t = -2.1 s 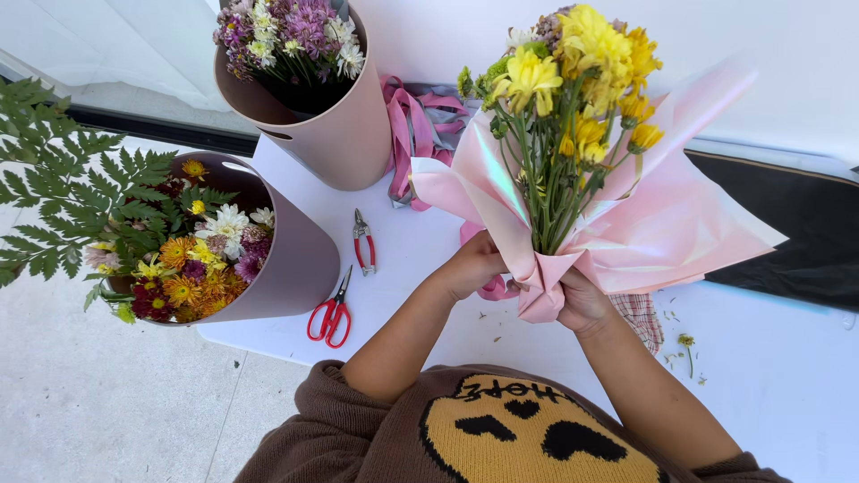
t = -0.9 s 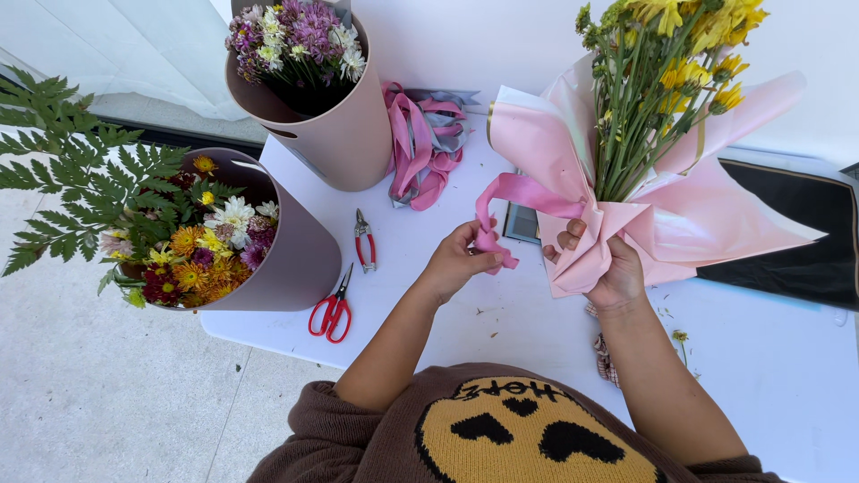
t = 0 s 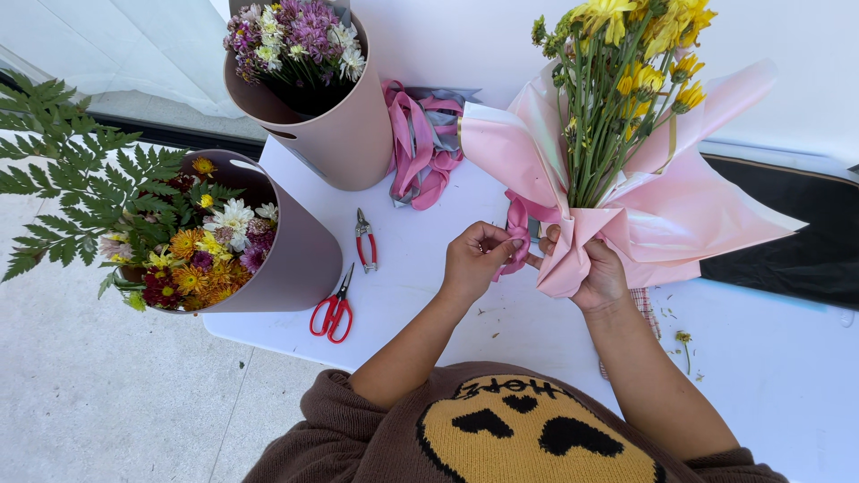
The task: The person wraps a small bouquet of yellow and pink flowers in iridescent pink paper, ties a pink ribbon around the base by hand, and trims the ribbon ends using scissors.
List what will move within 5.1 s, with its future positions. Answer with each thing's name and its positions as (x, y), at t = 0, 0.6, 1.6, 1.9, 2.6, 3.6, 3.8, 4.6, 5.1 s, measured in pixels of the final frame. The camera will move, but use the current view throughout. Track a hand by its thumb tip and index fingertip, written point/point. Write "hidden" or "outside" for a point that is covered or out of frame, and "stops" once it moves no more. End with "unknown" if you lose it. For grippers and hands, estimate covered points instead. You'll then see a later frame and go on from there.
yellow flower bouquet in iridescent pink paper: (604, 161) (609, 153) (601, 158) (610, 152) (602, 153) (583, 159) (593, 159) (592, 152) (562, 162)
pink satin ribbon: (515, 231) (502, 216) (514, 236) (521, 236) (512, 249) (519, 251) (523, 250) (535, 267) (527, 284)
left hand: (515, 241)/(508, 239) (503, 228)/(496, 232) (515, 239)/(509, 229) (516, 240)/(512, 236) (477, 257)/(480, 265) (524, 233)/(517, 224) (516, 252)/(518, 258) (487, 285)/(491, 286) (525, 255)/(538, 219)
right hand: (581, 225)/(559, 229) (586, 221)/(569, 225) (578, 223)/(557, 224) (586, 219)/(569, 223) (583, 217)/(566, 221) (566, 219)/(551, 228) (579, 213)/(568, 216) (571, 220)/(552, 220) (549, 228)/(535, 224)

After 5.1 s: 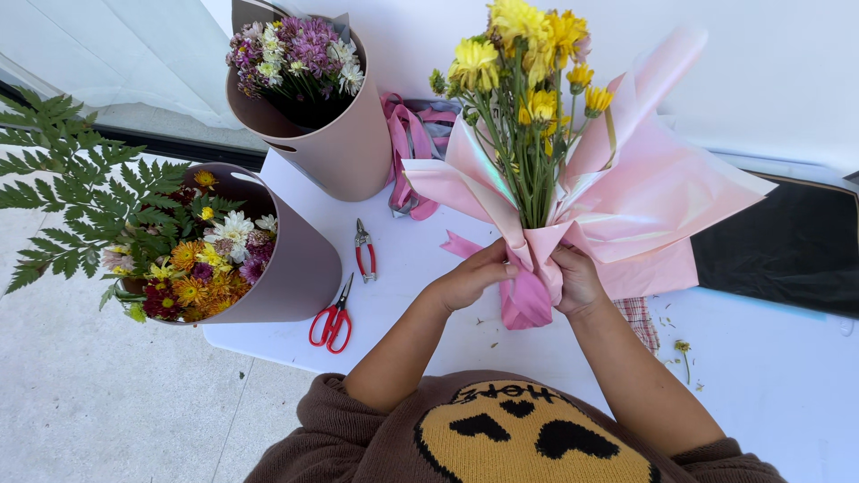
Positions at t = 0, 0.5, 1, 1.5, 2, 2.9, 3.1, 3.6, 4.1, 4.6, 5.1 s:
yellow flower bouquet in iridescent pink paper: (557, 174) (535, 191) (526, 188) (505, 176) (496, 177) (468, 166) (488, 171) (523, 181) (528, 179) (482, 174) (490, 159)
pink satin ribbon: (523, 295) (514, 320) (519, 322) (562, 256) (563, 223) (587, 223) (542, 303) (548, 306) (545, 308) (595, 210) (492, 280)
left hand: (521, 267)/(534, 231) (559, 263)/(532, 239) (527, 246)/(513, 215) (512, 248)/(504, 228) (493, 253)/(492, 228) (496, 245)/(498, 223) (504, 247)/(507, 224) (515, 262)/(525, 231) (508, 272)/(519, 235) (488, 242)/(490, 239) (499, 242)/(502, 240)
right hand: (545, 240)/(531, 235) (523, 254)/(512, 243) (520, 255)/(518, 251) (551, 249)/(540, 254) (571, 223)/(554, 225) (582, 217)/(574, 218) (535, 238)/(531, 233) (545, 235)/(527, 237) (573, 224)/(549, 232) (664, 213)/(647, 214) (509, 305)/(504, 314)

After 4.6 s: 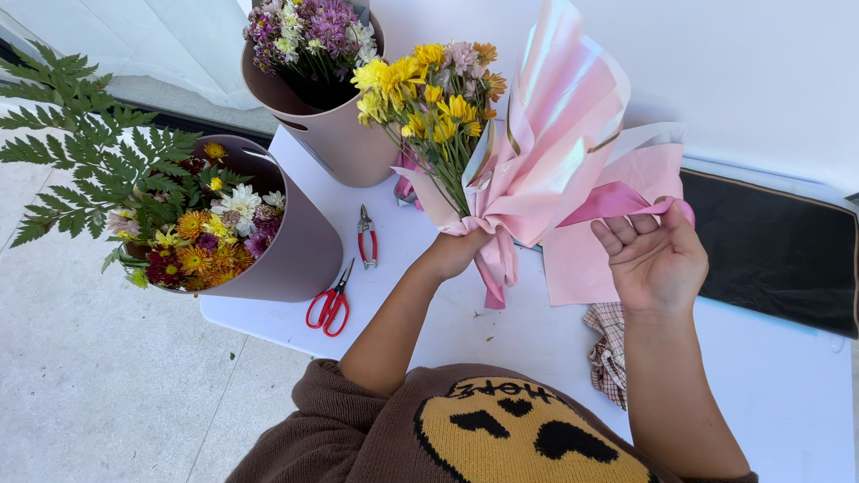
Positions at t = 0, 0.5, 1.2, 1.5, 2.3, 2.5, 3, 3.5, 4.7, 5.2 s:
yellow flower bouquet in iridescent pink paper: (494, 161) (503, 147) (480, 141) (483, 151) (527, 171) (519, 163) (526, 160) (581, 146) (543, 154) (532, 154)
pink satin ribbon: (604, 204) (498, 265) (506, 262) (507, 268) (532, 267) (536, 260) (531, 251) (535, 238) (525, 255) (527, 262)
left hand: (495, 229)/(497, 227) (506, 230)/(508, 229) (511, 204)/(516, 216) (516, 220)/(523, 223) (517, 238)/(510, 227) (512, 231)/(506, 219) (518, 230)/(511, 220) (512, 225)/(519, 224) (517, 220)/(510, 194) (509, 230)/(499, 205)
right hand: (672, 210)/(655, 210) (512, 292)/(507, 300) (522, 250)/(519, 239) (513, 242)/(509, 237) (559, 228)/(557, 221) (540, 236)/(535, 246) (518, 255)/(539, 239) (544, 238)/(563, 228) (543, 269)/(538, 257) (556, 231)/(553, 226)

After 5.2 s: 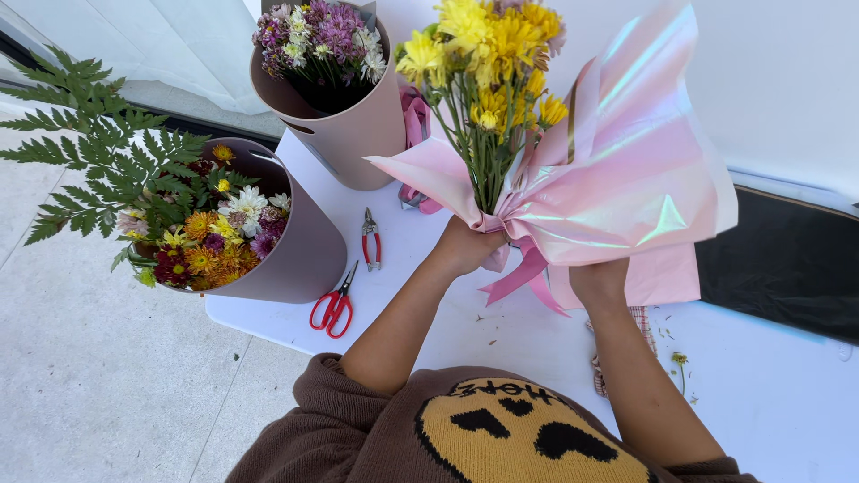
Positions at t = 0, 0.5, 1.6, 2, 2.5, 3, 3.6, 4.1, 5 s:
yellow flower bouquet in iridescent pink paper: (534, 161) (561, 175) (557, 162) (575, 155) (590, 151) (585, 161) (510, 221) (500, 231) (503, 229)
pink satin ribbon: (529, 268) (539, 284) (534, 263) (543, 249) (550, 236) (537, 262) (490, 297) (493, 307) (497, 256)
left hand: (511, 236)/(502, 211) (539, 240)/(536, 212) (555, 246)/(537, 213) (541, 241)/(527, 237) (527, 226)/(530, 242) (551, 245)/(542, 240) (492, 280)/(491, 279) (496, 289)/(487, 286) (498, 288)/(497, 285)
right hand: (558, 237)/(555, 232) (524, 234)/(532, 221) (539, 259)/(536, 257) (555, 246)/(549, 231) (560, 238)/(560, 231) (546, 245)/(544, 225) (499, 286)/(497, 278) (498, 321)/(507, 294) (508, 232)/(508, 237)

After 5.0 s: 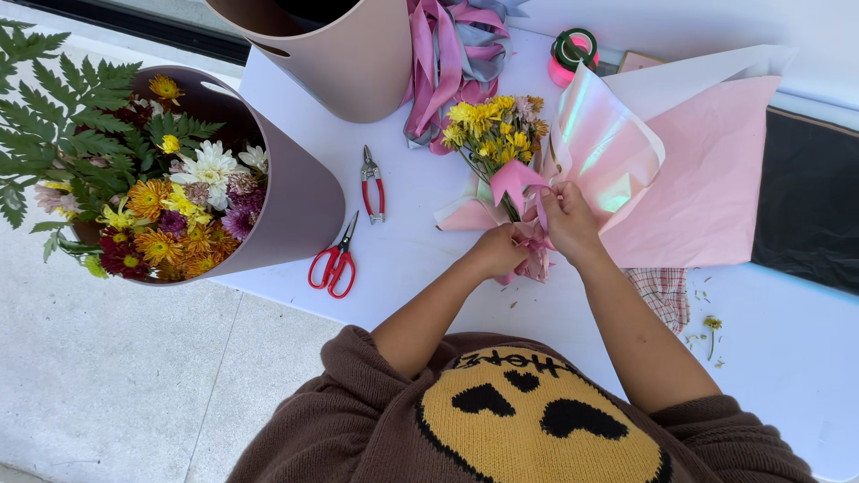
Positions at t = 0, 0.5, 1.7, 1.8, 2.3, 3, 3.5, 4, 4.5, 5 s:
pink satin ribbon: (529, 215) (535, 198) (526, 245) (524, 254) (520, 253) (533, 251) (529, 249) (530, 252) (529, 255) (501, 256)
left hand: (526, 252)/(524, 246) (526, 173)/(520, 133) (513, 237)/(512, 243) (508, 244)/(508, 246) (517, 246)/(515, 248) (515, 264)/(506, 249) (489, 251)/(485, 264) (493, 263)/(486, 262) (515, 260)/(503, 253) (482, 248)/(478, 243)
right hand: (548, 189)/(546, 194) (522, 220)/(528, 232) (545, 223)/(538, 220) (583, 206)/(565, 219) (520, 262)/(527, 271) (560, 267)/(558, 242) (576, 245)/(575, 248) (575, 259)/(573, 258) (551, 262)/(552, 278) (526, 292)/(531, 289)

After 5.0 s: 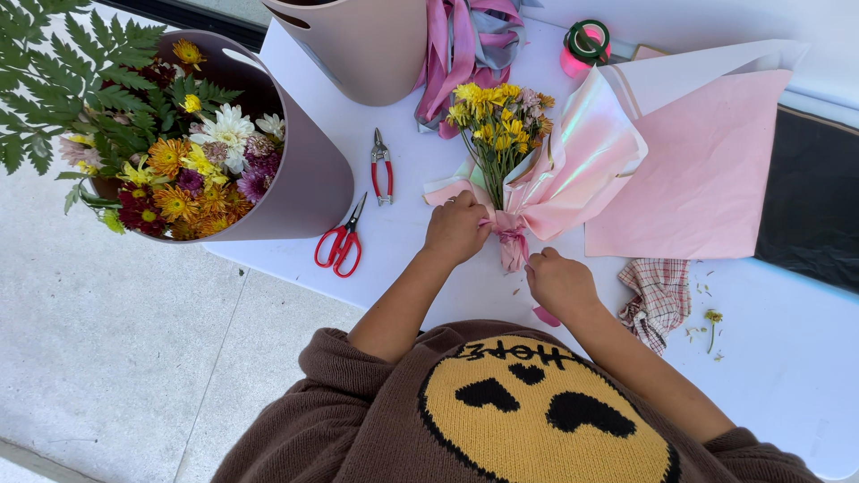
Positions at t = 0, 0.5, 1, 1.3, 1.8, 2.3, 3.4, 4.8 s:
yellow flower bouquet in iridescent pink paper: (522, 165) (522, 165) (522, 165) (522, 165) (522, 165) (552, 173) (538, 162) (536, 161)
pink satin ribbon: (507, 235) (505, 234) (489, 221) (483, 205) (500, 236) (530, 248) (522, 241) (519, 221)
left hand: (489, 227)/(485, 222) (478, 247)/(468, 249) (470, 284)/(465, 274) (476, 271)/(465, 270) (490, 234)/(482, 248) (511, 242)/(511, 244) (506, 225)/(502, 220) (519, 196)/(524, 182)
right hand: (531, 270)/(535, 269) (517, 233)/(521, 220) (509, 202)/(502, 196) (487, 210)/(499, 201) (531, 222)/(521, 229) (546, 241)/(557, 238) (546, 254)/(546, 259) (519, 241)/(512, 241)

